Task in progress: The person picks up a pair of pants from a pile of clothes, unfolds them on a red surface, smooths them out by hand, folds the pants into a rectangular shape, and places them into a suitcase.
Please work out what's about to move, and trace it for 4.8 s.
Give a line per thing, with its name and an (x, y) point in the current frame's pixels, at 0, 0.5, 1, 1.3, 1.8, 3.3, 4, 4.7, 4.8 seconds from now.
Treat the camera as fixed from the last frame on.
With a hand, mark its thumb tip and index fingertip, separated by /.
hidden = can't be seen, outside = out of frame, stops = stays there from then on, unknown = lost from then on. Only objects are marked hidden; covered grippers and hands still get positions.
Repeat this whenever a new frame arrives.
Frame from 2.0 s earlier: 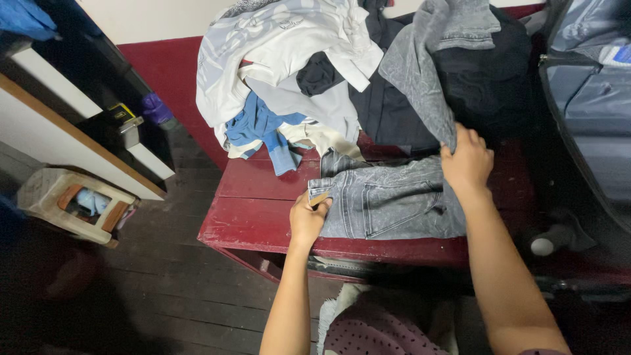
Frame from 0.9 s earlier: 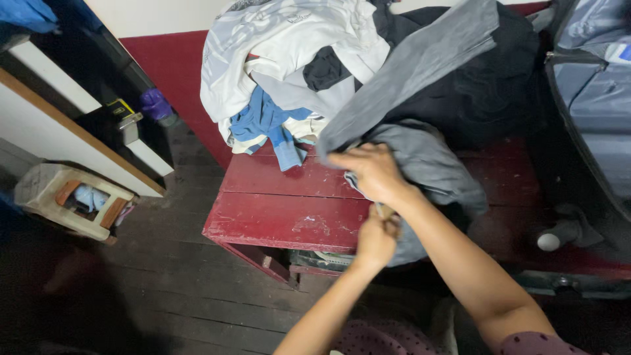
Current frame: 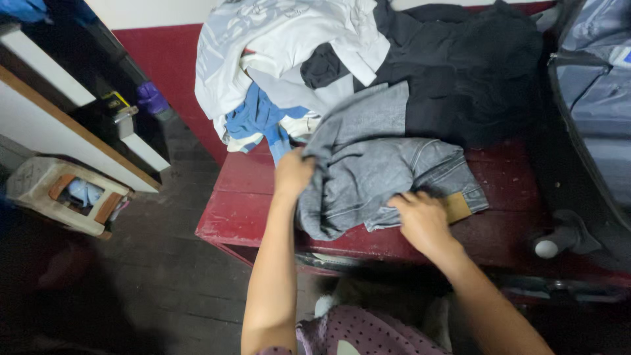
gray acid-wash jeans: (375, 177) (363, 155) (365, 166) (375, 179) (367, 175) (358, 154) (364, 163) (365, 168) (367, 170)
left hand: (312, 157)/(307, 150) (181, 180)/(189, 183) (155, 162)/(158, 158) (181, 168)/(134, 161) (237, 176)/(236, 168) (293, 144)/(266, 120) (308, 123)/(289, 112) (322, 157)/(312, 156) (320, 159)/(310, 155)
right hand: (405, 212)/(390, 198) (369, 217)/(386, 172) (487, 155)/(472, 157) (476, 160)/(466, 156) (494, 109)/(479, 111) (407, 153)/(420, 116) (421, 170)/(442, 139) (425, 173)/(447, 145) (425, 173)/(446, 146)

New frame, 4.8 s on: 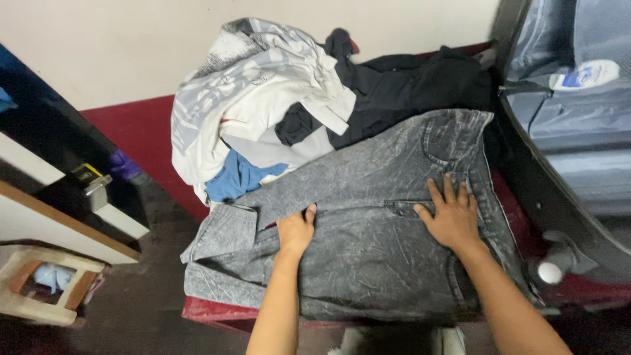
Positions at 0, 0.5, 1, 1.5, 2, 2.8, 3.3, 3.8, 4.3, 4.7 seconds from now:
gray acid-wash jeans: (360, 212) (357, 214) (352, 222) (349, 219) (353, 204) (359, 212) (350, 215) (350, 202) (357, 201) (346, 208)
left hand: (313, 208)/(303, 204) (254, 222)/(239, 218) (200, 218)/(167, 194) (126, 210)/(127, 209) (169, 176)/(159, 171) (359, 214)/(349, 181) (273, 248)/(258, 227) (175, 287)/(185, 260) (159, 317)/(160, 295) (254, 245)/(253, 228)
right hand: (416, 209)/(431, 181) (416, 206)/(431, 177) (420, 156)/(451, 117) (427, 129)/(432, 124) (419, 117)/(433, 111) (387, 208)/(403, 172) (383, 212)/(394, 180) (304, 222)/(287, 209) (301, 215)/(299, 202) (346, 225)/(349, 192)

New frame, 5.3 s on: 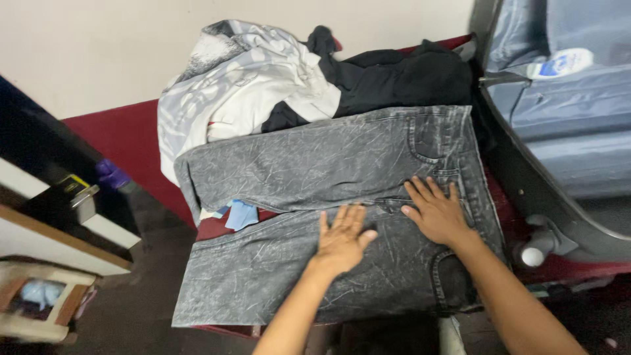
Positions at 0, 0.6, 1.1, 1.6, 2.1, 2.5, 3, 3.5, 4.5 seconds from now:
gray acid-wash jeans: (340, 205) (340, 205) (334, 203) (333, 234) (341, 237) (344, 240) (344, 240) (346, 238) (336, 241)
left hand: (373, 236)/(362, 211) (339, 130)/(334, 106) (334, 146)/(338, 138) (338, 260)/(347, 247) (338, 262)/(343, 249) (346, 272)/(341, 260) (344, 277)/(346, 266) (353, 311)/(353, 291) (359, 287)/(360, 278)
right hand: (405, 211)/(410, 183) (405, 219)/(413, 193) (400, 187)/(406, 169) (434, 255)/(440, 259) (480, 263)/(479, 241) (483, 265)/(484, 262) (482, 281)/(469, 273) (486, 299)/(472, 278) (412, 217)/(414, 193)

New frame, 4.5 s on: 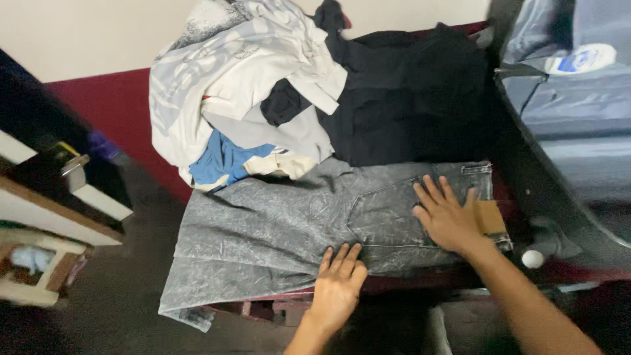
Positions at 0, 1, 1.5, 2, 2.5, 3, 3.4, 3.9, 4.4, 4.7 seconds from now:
gray acid-wash jeans: (335, 227) (331, 221) (322, 221) (330, 222) (329, 220) (322, 220) (322, 220) (319, 227) (324, 215) (329, 228)
left hand: (357, 275)/(359, 266) (183, 227)/(191, 230) (136, 281)/(132, 280) (139, 287)/(148, 286) (136, 286)/(141, 283) (225, 232)/(210, 218) (277, 236)/(269, 215) (272, 232)/(262, 212) stops
right hand: (415, 207)/(419, 183) (342, 221)/(349, 194) (345, 219)/(349, 193) (338, 278)/(336, 265) (338, 262)/(335, 248) (337, 258)/(331, 223) (338, 263)/(331, 229) (298, 180)/(299, 173) (303, 161)/(322, 157) (304, 189)/(303, 166)

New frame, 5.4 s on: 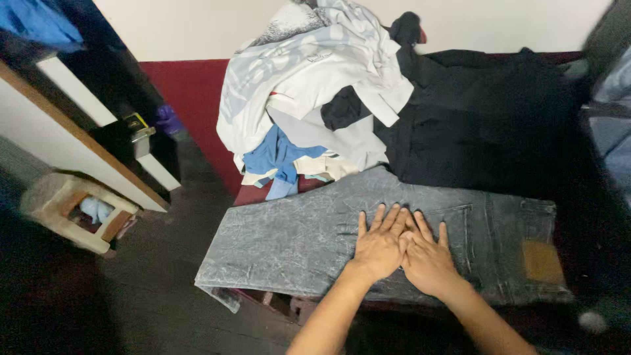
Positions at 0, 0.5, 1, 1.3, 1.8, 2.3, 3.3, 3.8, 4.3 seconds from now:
gray acid-wash jeans: (375, 237) (375, 237) (375, 237) (375, 237) (375, 237) (375, 237) (375, 237) (375, 237) (362, 242)
left hand: (401, 229)/(391, 200) (317, 230)/(299, 213) (351, 235)/(337, 210) (426, 238)/(420, 211) (335, 215)/(324, 192) (457, 290)/(447, 253) (377, 287)/(374, 258) (364, 295)/(345, 248) (294, 283)/(312, 247)
right hand: (399, 248)/(405, 231) (456, 260)/(483, 239) (415, 269)/(417, 240) (412, 270)/(417, 240) (466, 256)/(489, 229) (463, 258)/(487, 230) (453, 313)/(448, 265) (475, 303)/(439, 269) (529, 296)/(515, 270)

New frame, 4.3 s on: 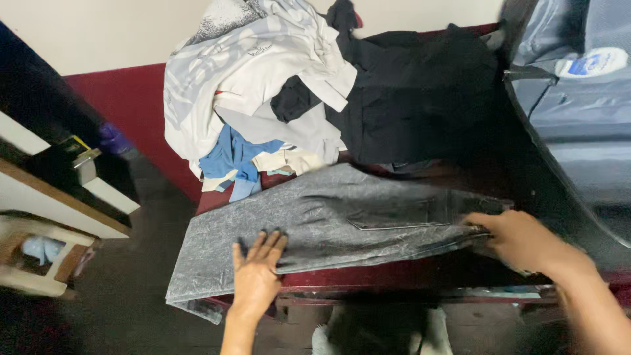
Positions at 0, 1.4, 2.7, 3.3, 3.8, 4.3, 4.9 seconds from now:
gray acid-wash jeans: (330, 222) (336, 192) (331, 220) (335, 217) (344, 212) (340, 214) (338, 214)
left hand: (270, 273)/(282, 235) (301, 220)/(293, 220) (197, 296)/(187, 288) (163, 281)/(172, 283) (184, 186)/(190, 196) (177, 204)/(188, 204) (201, 223)/(212, 214)
right hand: (479, 241)/(465, 222) (437, 210)/(432, 192) (348, 215)/(343, 191) (256, 218)/(247, 190) (253, 241)/(241, 218) (251, 225)/(243, 208) (246, 223)/(238, 203)

